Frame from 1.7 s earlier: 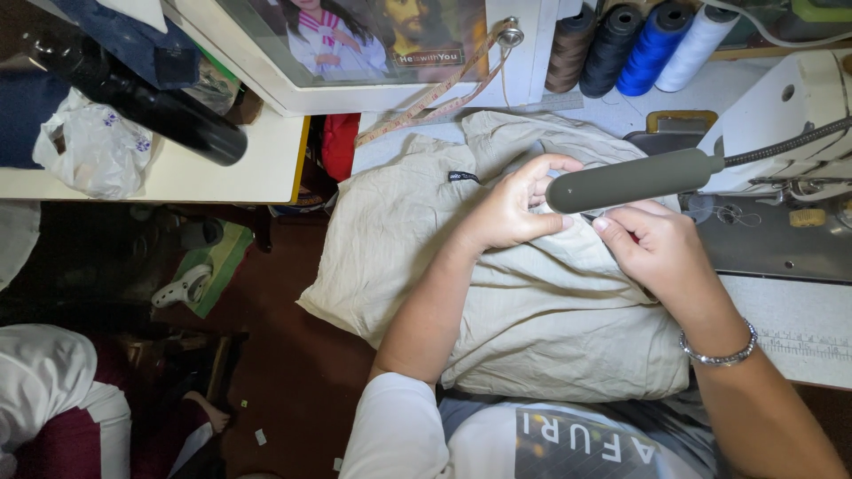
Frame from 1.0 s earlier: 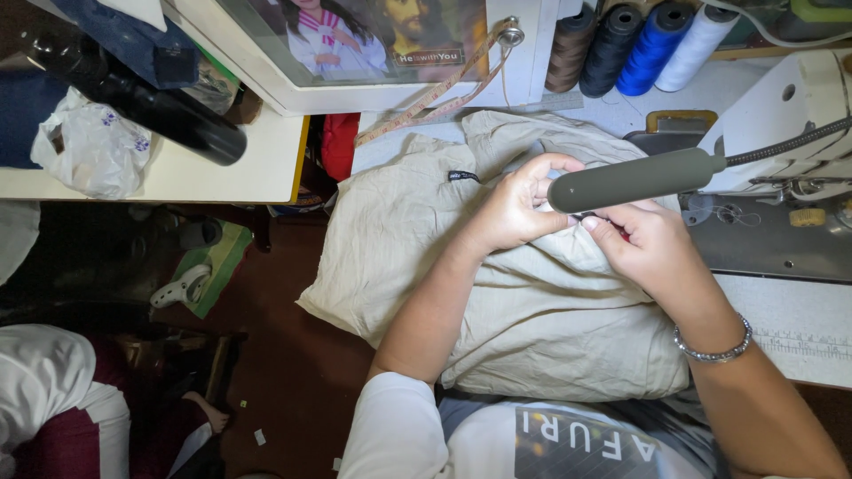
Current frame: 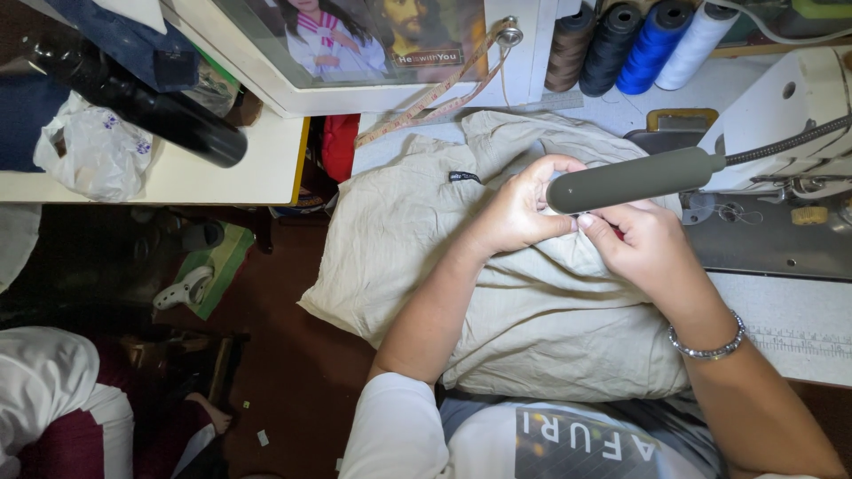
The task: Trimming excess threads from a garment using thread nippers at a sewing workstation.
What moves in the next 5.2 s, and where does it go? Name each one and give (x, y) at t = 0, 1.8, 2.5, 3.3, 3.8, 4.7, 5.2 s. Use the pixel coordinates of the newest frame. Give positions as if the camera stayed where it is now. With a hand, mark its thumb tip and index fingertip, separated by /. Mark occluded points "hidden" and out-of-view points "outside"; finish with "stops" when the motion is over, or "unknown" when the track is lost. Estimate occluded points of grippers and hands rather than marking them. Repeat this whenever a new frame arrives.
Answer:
beige garment: (495, 273) (518, 283) (530, 418) (417, 279) (470, 277) (512, 269) (507, 266)
red thread nippers: (583, 217) hidden hidden (598, 284) (609, 314) (625, 216) (626, 205)
left hand: (584, 222)/(584, 177) (526, 207)/(524, 184) (526, 365)/(600, 345) (359, 164)/(354, 117) (556, 191)/(530, 154) (561, 180)/(572, 165) (573, 196)/(578, 184)
right hand: (588, 219)/(589, 223) outside/(849, 384) outside (571, 289)/(581, 294) (610, 327)/(600, 292) (608, 227)/(613, 201) (588, 200)/(586, 196)

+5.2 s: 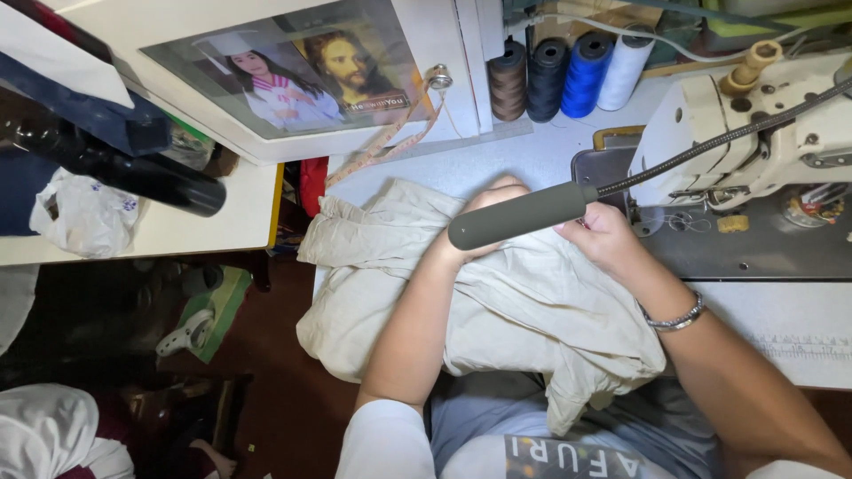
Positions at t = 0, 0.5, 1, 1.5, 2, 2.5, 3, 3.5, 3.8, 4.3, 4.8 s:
red thread nippers: (588, 228) (591, 217) (570, 248) (586, 233) (595, 227) (573, 243) (587, 231) (535, 198) (528, 196) (530, 212) (537, 210)
left hand: (536, 222)/(539, 211) (532, 217)/(542, 202) (522, 220)/(521, 213) (515, 223)/(517, 212) (521, 240)/(521, 217) (511, 221)/(517, 197) (508, 231)/(509, 223) (475, 220)/(469, 213) (484, 214)/(483, 211) (514, 242)/(523, 229) (526, 236)/(534, 231)
right hand: (555, 224)/(552, 220) (566, 222)/(559, 218) (550, 265)/(537, 263) (570, 242)/(567, 231) (587, 239)/(592, 230) (550, 256)/(547, 238) (581, 241)/(592, 228) (552, 231)/(548, 219) (550, 243)/(549, 237) (537, 240)/(536, 211) (548, 227)/(540, 223)

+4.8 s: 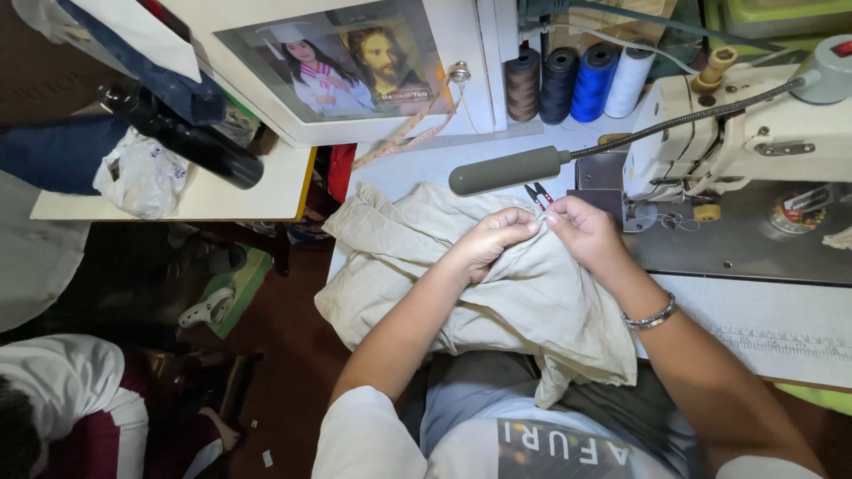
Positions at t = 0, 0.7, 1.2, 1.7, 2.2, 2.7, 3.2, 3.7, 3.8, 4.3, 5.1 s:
beige garment: (479, 290) (478, 296) (459, 298) (439, 301) (443, 302) (460, 304) (396, 324) (444, 271) (452, 269) (459, 264) (467, 270)
red thread nippers: (541, 198) (538, 197) (536, 198) (497, 176) stops
left hand: (530, 223)/(537, 220) (510, 234)/(509, 226) (462, 233)/(472, 225) (450, 228)/(449, 228) (458, 203)/(457, 200) (465, 215)/(467, 216) (340, 220)/(339, 223) (515, 163)/(512, 159) (557, 171)/(544, 166) (565, 174)/(563, 181) (587, 226)/(600, 194)
right hand: (550, 215)/(543, 211) (547, 219)/(542, 215) (538, 242)/(534, 234) (507, 277)/(489, 261) (469, 339)/(471, 334) (598, 333)/(576, 313) (455, 295)/(458, 283) (568, 314)/(575, 320) (589, 335)/(605, 345) (576, 274)/(564, 239) (597, 313)/(595, 311)

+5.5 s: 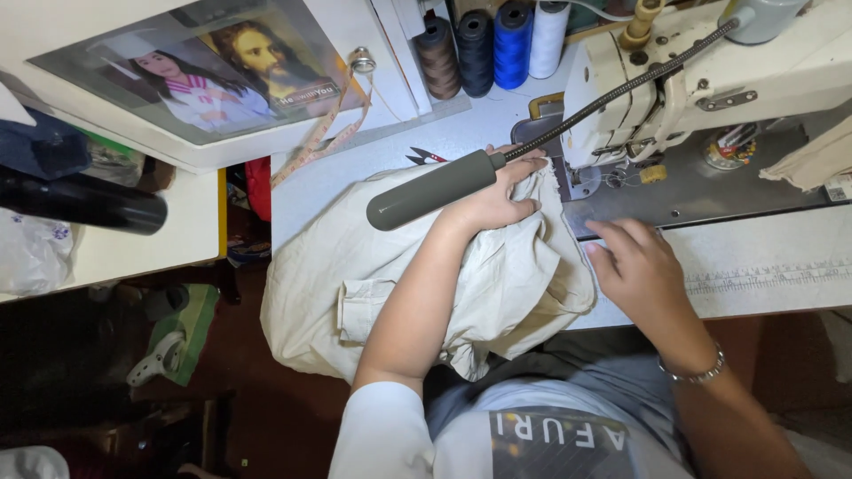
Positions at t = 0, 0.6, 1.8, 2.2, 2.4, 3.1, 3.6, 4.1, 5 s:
left hand: (537, 206)/(547, 167) (547, 189)/(550, 171) (559, 184)/(555, 170) (563, 188)/(554, 170) (565, 187)/(555, 169) (562, 179)/(557, 163) (565, 178)/(559, 170) (571, 181)/(562, 169) (564, 174)/(555, 158)
right hand: (585, 248)/(585, 228) (575, 255)/(566, 237) (580, 230)/(581, 192) (579, 227)/(576, 200) (583, 223)/(574, 198) (584, 220)/(580, 195) (596, 227)/(585, 203) (601, 232)/(589, 205) (597, 226)/(590, 197)

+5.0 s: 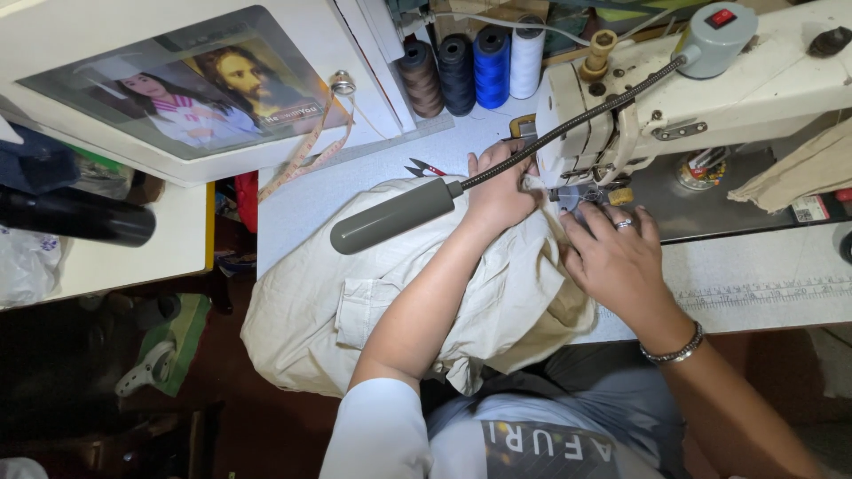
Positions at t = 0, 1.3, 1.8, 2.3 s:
left hand: (540, 196)/(532, 180) (542, 233)/(547, 213) (540, 238)/(543, 220) (541, 238)/(548, 210)
right hand: (571, 247)/(564, 218) (561, 254)/(558, 226) (582, 232)/(570, 213) (582, 230)/(566, 212)

